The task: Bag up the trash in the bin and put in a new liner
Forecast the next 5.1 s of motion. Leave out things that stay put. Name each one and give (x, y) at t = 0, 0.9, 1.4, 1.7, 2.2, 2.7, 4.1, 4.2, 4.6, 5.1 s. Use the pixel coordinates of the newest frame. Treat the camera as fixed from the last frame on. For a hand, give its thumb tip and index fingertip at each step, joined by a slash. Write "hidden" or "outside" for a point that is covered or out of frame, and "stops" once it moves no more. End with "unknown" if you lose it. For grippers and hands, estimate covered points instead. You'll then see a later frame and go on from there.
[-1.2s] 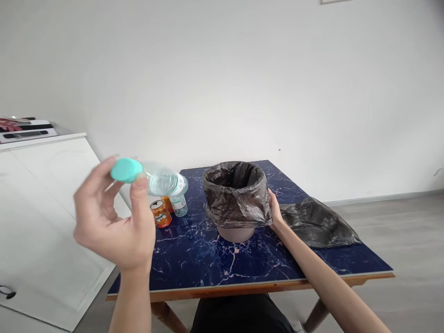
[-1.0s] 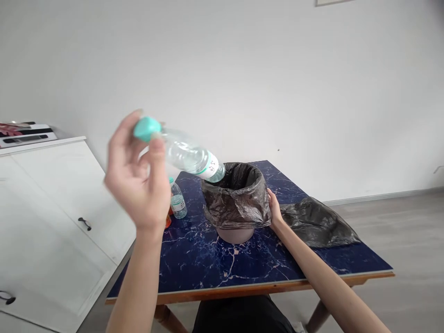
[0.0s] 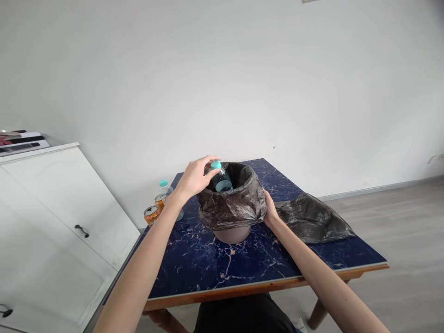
clear water bottle with teal cap: (169, 195) (169, 195) (174, 202) (160, 158) (219, 178) hidden hidden hidden hidden hidden
orange soda can: (161, 202) (161, 202) (161, 202) (161, 202) (161, 202) (161, 202) (203, 163) (216, 172) (225, 188) (225, 188)
left hand: (219, 170)/(222, 162) (184, 154)/(187, 155) (176, 182)/(175, 177) (162, 144)/(157, 133) (231, 167)/(230, 163) (197, 147)/(206, 155) (204, 167)/(192, 137) (216, 177)/(213, 149) (195, 165)/(194, 160) (171, 214)/(158, 207)

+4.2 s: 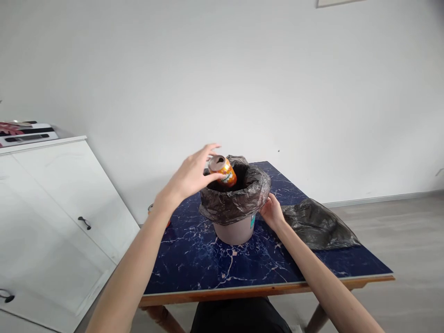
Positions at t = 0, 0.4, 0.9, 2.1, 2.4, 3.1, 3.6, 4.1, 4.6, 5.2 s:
orange soda can: (223, 171) (230, 189) (230, 189) (230, 189) (230, 189) (230, 189) (230, 189) hidden hidden hidden
orange soda can: (168, 224) (168, 224) (160, 217) (239, 167) (230, 163) (231, 173) (231, 173) (231, 166) hidden hidden
translucent black trash bag: (234, 192) (234, 192) (234, 192) (234, 192) (234, 192) (234, 192) (230, 190) (228, 170) (231, 166) (230, 159)
left hand: (223, 177)/(222, 149) (203, 164)/(201, 159) (174, 211)/(161, 203) (248, 177)/(249, 155) (234, 162)/(230, 151) (201, 162)/(201, 166) (198, 177)/(200, 181) (195, 145)/(188, 138) (194, 139)/(189, 133) (192, 119)/(187, 118)
right hand: (263, 192)/(261, 196) (264, 192)/(262, 196) (263, 192)/(262, 196) (261, 192)/(261, 196) (261, 192)/(262, 196) (261, 192)/(261, 196) (266, 166)/(263, 163) (260, 137)/(264, 131) unknown

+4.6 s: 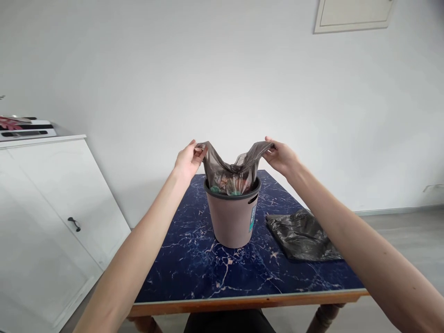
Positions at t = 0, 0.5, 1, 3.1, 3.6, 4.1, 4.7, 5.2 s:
translucent black trash bag: (232, 174) (232, 167) (231, 159) (209, 130) (192, 131) (190, 229) (198, 246) (198, 261)
left hand: (198, 145)/(193, 139) (197, 126)/(193, 125) (185, 115)/(180, 117) (70, 69)/(55, 49) unknown

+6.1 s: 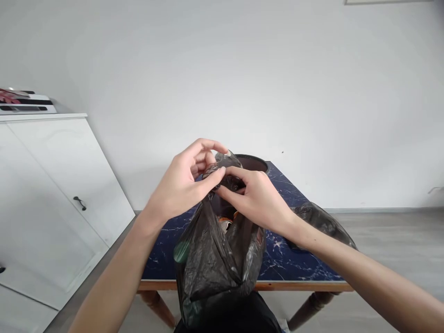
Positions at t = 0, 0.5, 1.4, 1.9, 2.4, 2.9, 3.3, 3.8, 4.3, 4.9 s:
translucent black trash bag: (219, 242) (220, 247) (224, 235) (228, 233) (232, 238) (239, 247) (239, 257) (245, 261) (248, 257) (247, 255)
left hand: (226, 174)/(229, 156) (205, 216)/(214, 170) (180, 167)/(179, 173) (185, 168)/(186, 172) (194, 171)/(195, 176) (228, 176)/(227, 192) (241, 197)/(238, 208) (244, 205)/(248, 207) (256, 208)/(252, 216) (242, 197)/(241, 206)
right hand: (213, 187)/(214, 189) (216, 183)/(214, 189) (322, 169)/(308, 187) (293, 211)/(272, 196) (280, 182)/(262, 183) (262, 178)/(265, 192) (245, 187)/(253, 205) (230, 209)/(236, 215) (257, 178)/(241, 187) (246, 208)/(239, 204)

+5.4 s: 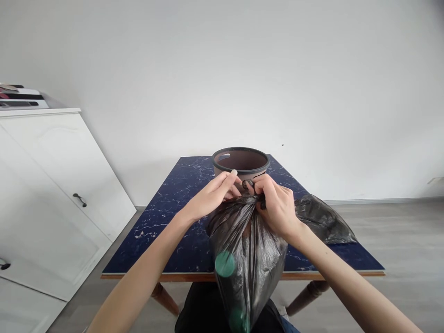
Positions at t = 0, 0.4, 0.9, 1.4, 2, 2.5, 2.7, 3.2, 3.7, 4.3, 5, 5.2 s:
translucent black trash bag: (247, 254) (247, 255) (246, 242) (246, 246) (238, 251) (307, 228) (335, 187) (289, 169) (283, 183) stops
left hand: (240, 174)/(244, 189) (252, 185)/(250, 189) (219, 185)/(218, 193) (209, 185)/(210, 192) (207, 183)/(210, 190) (197, 201)/(200, 208) (203, 214)/(203, 222) (209, 227)/(209, 229) (210, 229)/(211, 232) stops
right hand: (263, 201)/(258, 197) (258, 189)/(243, 172) (261, 217)/(254, 190) (264, 226)/(252, 204) (239, 214)/(238, 217) (318, 176)/(315, 175) (344, 139)/(338, 140) (296, 150)/(295, 150) (275, 170)/(275, 170) (265, 168)/(261, 146) (256, 186)/(259, 155) (262, 190)/(274, 158)

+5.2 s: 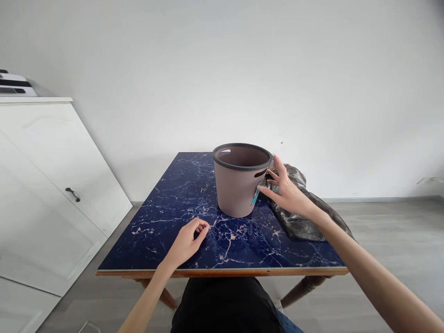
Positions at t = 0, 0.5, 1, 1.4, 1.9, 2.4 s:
flat folded black bin liner: (305, 221) (305, 221) (318, 215) (314, 216) (296, 213) (291, 228)
right hand: (262, 186)/(276, 154) (283, 228)/(287, 217) (286, 229)/(289, 226) (291, 228)/(293, 230) (282, 239)/(280, 235) (318, 235)/(329, 228)

